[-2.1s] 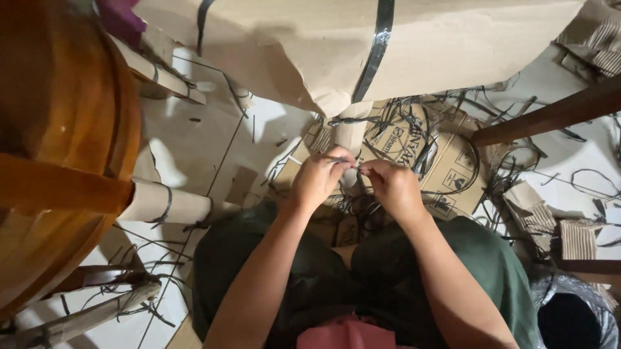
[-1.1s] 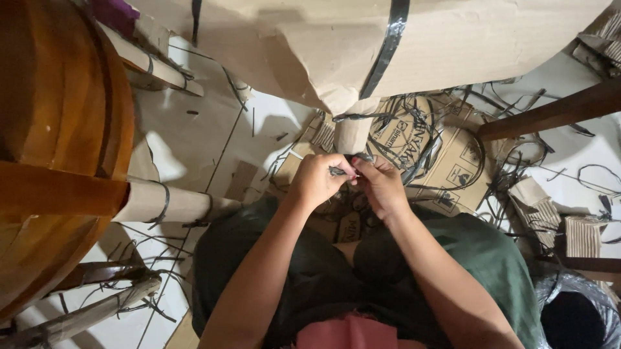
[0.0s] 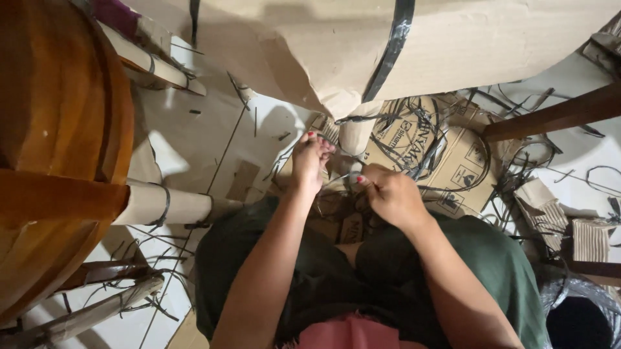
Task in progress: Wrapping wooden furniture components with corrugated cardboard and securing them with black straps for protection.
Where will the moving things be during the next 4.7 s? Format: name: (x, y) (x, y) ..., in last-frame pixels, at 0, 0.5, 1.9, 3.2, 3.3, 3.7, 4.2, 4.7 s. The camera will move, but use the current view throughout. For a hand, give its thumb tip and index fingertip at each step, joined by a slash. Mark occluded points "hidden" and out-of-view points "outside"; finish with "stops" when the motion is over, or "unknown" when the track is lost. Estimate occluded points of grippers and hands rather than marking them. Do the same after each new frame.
black plastic tying strap: (344, 163) (350, 154) stops
black plastic tying strap: hidden hidden hidden hidden hidden hidden (361, 201) (339, 186)
left hand: (311, 133)/(321, 135) (312, 131)/(319, 136) (355, 157)/(355, 155) (346, 165)/(328, 148) (344, 169)/(326, 155) (326, 156)/(311, 149) (323, 185)/(321, 181) (330, 195)/(333, 186)
right hand: (357, 177)/(365, 189) (358, 158)/(371, 167) (355, 158)/(361, 154) (354, 166)/(360, 161) (356, 161)/(360, 162) (374, 145)/(379, 148) (368, 202)/(369, 200) (342, 179)/(341, 191)

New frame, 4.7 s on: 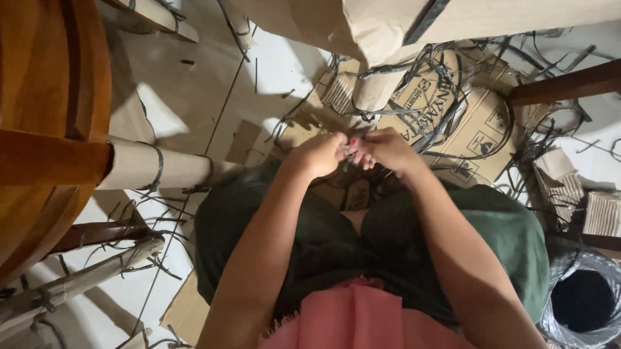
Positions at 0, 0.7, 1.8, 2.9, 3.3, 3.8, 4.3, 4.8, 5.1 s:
black plastic tying strap: (350, 148) (377, 149) (366, 153) (343, 126) (338, 132) (357, 152) (365, 148) stops
left hand: (341, 158)/(343, 149) (352, 150)/(354, 168) (353, 154)/(353, 170) (340, 106)/(339, 84) (335, 126)/(341, 122) (338, 153)/(340, 155) (356, 149)/(368, 146) (361, 148)/(364, 151) (362, 148)/(364, 150)
right hand: (354, 141)/(352, 154) (397, 118)/(391, 134) (373, 163)/(364, 141) (395, 100)/(390, 96) (379, 113)/(376, 110) (377, 137)/(376, 137) (373, 150)/(369, 150) (368, 148)/(372, 147) (370, 146)/(367, 142)

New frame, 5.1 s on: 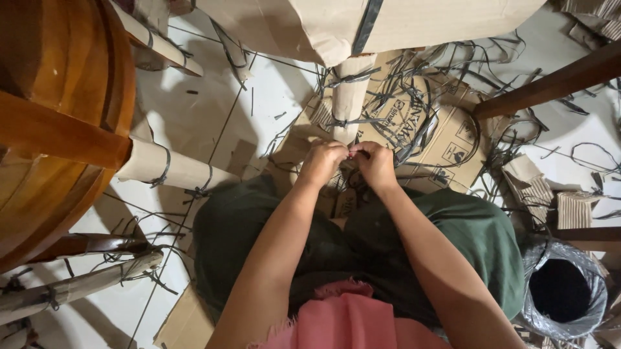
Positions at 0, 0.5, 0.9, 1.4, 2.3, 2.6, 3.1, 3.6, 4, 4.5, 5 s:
black plastic tying strap: (350, 152) (352, 153) (350, 153) (345, 152) (348, 153) (349, 152) (347, 152) (346, 156) (342, 154) (334, 150) (348, 155)
left hand: (346, 155)/(348, 157) (346, 155)/(349, 154) (346, 155)/(350, 157) (346, 159)/(347, 160) (343, 160)/(345, 161) (343, 159)/(345, 162) (344, 160)/(346, 161) (342, 160)/(344, 161) (331, 154)/(333, 151) (329, 147)/(329, 143) (304, 130)/(300, 129)
right hand: (353, 152)/(350, 149) (355, 155)/(361, 152) (351, 151)/(347, 152) (342, 150)/(346, 152) (354, 152)/(348, 154) (352, 156)/(348, 153) (350, 141)/(347, 149) (347, 152)/(346, 155) (355, 154)/(354, 153) (344, 157)/(339, 162) (363, 150)/(361, 147)

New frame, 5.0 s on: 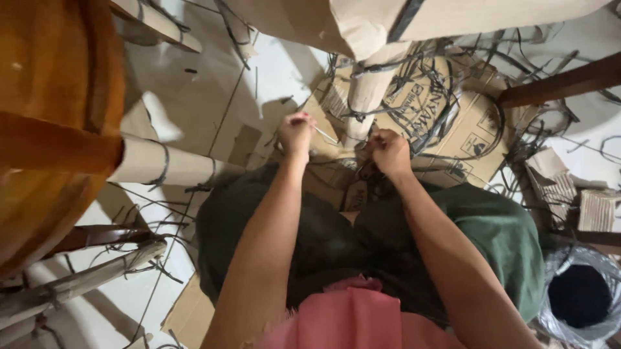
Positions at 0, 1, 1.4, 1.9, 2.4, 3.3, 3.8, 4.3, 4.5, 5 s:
left hand: (311, 118)/(307, 116) (353, 137)/(349, 135) (339, 131)/(347, 134) (344, 135)/(341, 137) (356, 137)/(349, 138) (352, 138)/(352, 136) (356, 138)/(349, 140) (356, 141)/(346, 140) (357, 142)/(347, 137) (351, 142)/(342, 136)
right hand: (374, 141)/(372, 137) (372, 144)/(370, 142) (371, 143)/(368, 140) (369, 136)/(367, 132) (368, 136)/(366, 134) (370, 138)/(368, 136) (370, 144)/(370, 141) (363, 136)/(359, 140) (360, 135)/(365, 133) (357, 142)/(355, 136)

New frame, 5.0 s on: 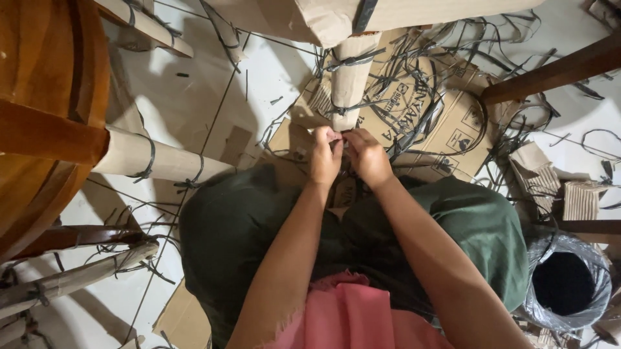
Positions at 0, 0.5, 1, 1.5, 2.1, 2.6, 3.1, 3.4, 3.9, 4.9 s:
thin black plastic strap: hidden hidden hidden hidden hidden (342, 143) (371, 116) (372, 139) (370, 132) (369, 128)
left hand: (341, 142)/(332, 136) (338, 141)/(329, 137) (343, 140)/(326, 137) (332, 137)/(319, 138) (299, 154)/(305, 147) (328, 154)/(331, 149) (351, 122)/(359, 136) (352, 137)/(357, 147) (350, 135)/(352, 148) (324, 141)/(322, 145)
right hand: (347, 141)/(344, 135) (348, 144)/(344, 139) (348, 150)/(342, 143) (359, 136)/(365, 132) (333, 164)/(338, 159) (356, 145)/(350, 141) (390, 112)/(392, 115) (403, 106)/(400, 105) (389, 132)/(384, 139) (393, 132)/(397, 134)

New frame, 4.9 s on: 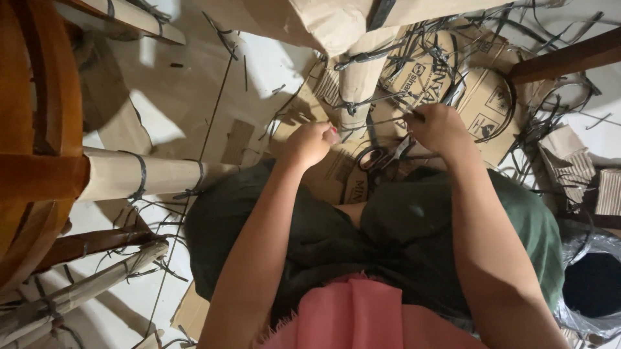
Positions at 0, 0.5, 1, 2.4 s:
cardboard-wrapped wooden furniture: (363, 16) (363, 16) outside outside
black plastic tying strap: (353, 107) (353, 107) (353, 107) (273, 118)
thin black plastic strap: (380, 121) (393, 96) hidden (351, 95)
left hand: (332, 138)/(329, 142) (337, 150)/(331, 148) (382, 116)/(352, 93) (296, 117)/(270, 110)
right hand: (407, 125)/(412, 126) (398, 106)/(397, 93) (358, 114)/(372, 116) (349, 99)/(345, 95)

